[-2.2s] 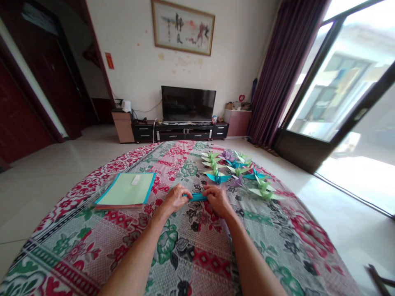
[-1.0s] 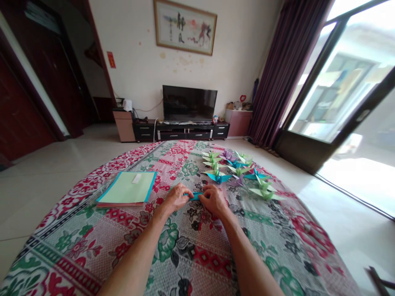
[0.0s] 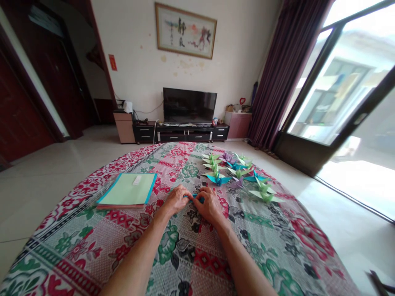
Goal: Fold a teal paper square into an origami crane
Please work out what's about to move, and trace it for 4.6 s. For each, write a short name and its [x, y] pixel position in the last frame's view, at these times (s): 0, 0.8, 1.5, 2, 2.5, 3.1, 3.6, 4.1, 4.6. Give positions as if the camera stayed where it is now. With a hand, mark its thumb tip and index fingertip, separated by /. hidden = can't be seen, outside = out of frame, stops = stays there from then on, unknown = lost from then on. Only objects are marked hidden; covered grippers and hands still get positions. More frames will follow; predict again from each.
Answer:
left hand: [187, 198]/[192, 198] [183, 198]/[190, 197] [182, 200]/[190, 197] [182, 199]/[192, 192] [183, 193]/[180, 174] [190, 189]/[189, 195] [189, 186]/[189, 191] [193, 190]/[191, 197] [193, 192]/[194, 190]
right hand: [196, 199]/[195, 200] [203, 202]/[193, 199] [202, 201]/[194, 199] [199, 199]/[196, 194] [200, 195]/[197, 191] [193, 189]/[192, 188] [194, 190]/[193, 194] [197, 188]/[195, 193] [199, 191]/[194, 187]

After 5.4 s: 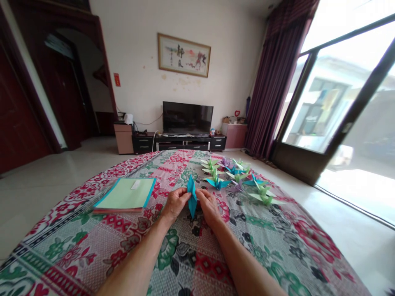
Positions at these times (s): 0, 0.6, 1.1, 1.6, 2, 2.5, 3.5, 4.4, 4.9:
partly folded teal origami paper: [192, 197] [192, 196] [193, 196] [192, 195] [191, 195] [192, 192] [193, 194] [196, 187] [197, 188]
right hand: [196, 192]/[193, 194] [194, 194]/[193, 194] [195, 194]/[195, 188] [195, 194]/[196, 191] [193, 194]/[193, 193] [189, 196]/[191, 192] [195, 197]/[194, 189] [196, 192]/[198, 184] [197, 193]/[196, 187]

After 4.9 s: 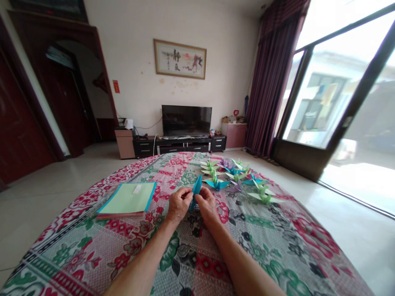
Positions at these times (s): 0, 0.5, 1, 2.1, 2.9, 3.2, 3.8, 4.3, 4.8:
partly folded teal origami paper: [196, 190] [193, 191] [194, 191] [191, 194] [190, 197] [189, 197] [189, 197] [190, 195] [191, 194]

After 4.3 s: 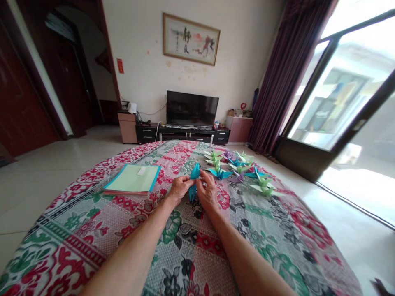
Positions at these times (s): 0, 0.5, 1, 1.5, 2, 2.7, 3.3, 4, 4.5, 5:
left hand: [197, 181]/[196, 182] [197, 181]/[198, 181] [199, 184]/[200, 183] [200, 183]/[201, 181] [198, 184]/[201, 181] [201, 181]/[200, 179] [199, 179]/[198, 178] [194, 177]/[195, 177] [194, 176]/[194, 175] [194, 176]/[194, 174]
right hand: [198, 179]/[199, 171] [196, 181]/[196, 177] [198, 180]/[197, 179] [200, 180]/[200, 172] [200, 181]/[199, 178] [201, 179]/[199, 179] [200, 180]/[199, 174] [201, 184]/[195, 180] [204, 177]/[200, 174] [202, 177]/[199, 176]

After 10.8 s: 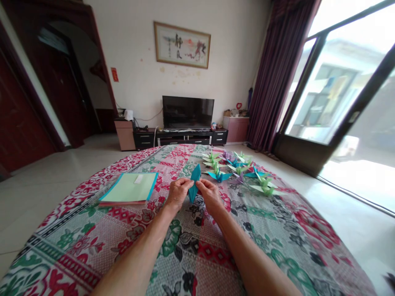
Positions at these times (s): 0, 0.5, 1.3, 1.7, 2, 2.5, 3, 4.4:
left hand: [194, 181]/[193, 186] [194, 183]/[193, 175] [192, 185]/[194, 178] [192, 184]/[194, 178] [193, 184]/[194, 180] [193, 183]/[194, 180] [194, 182]/[194, 176] [194, 181]/[191, 182]

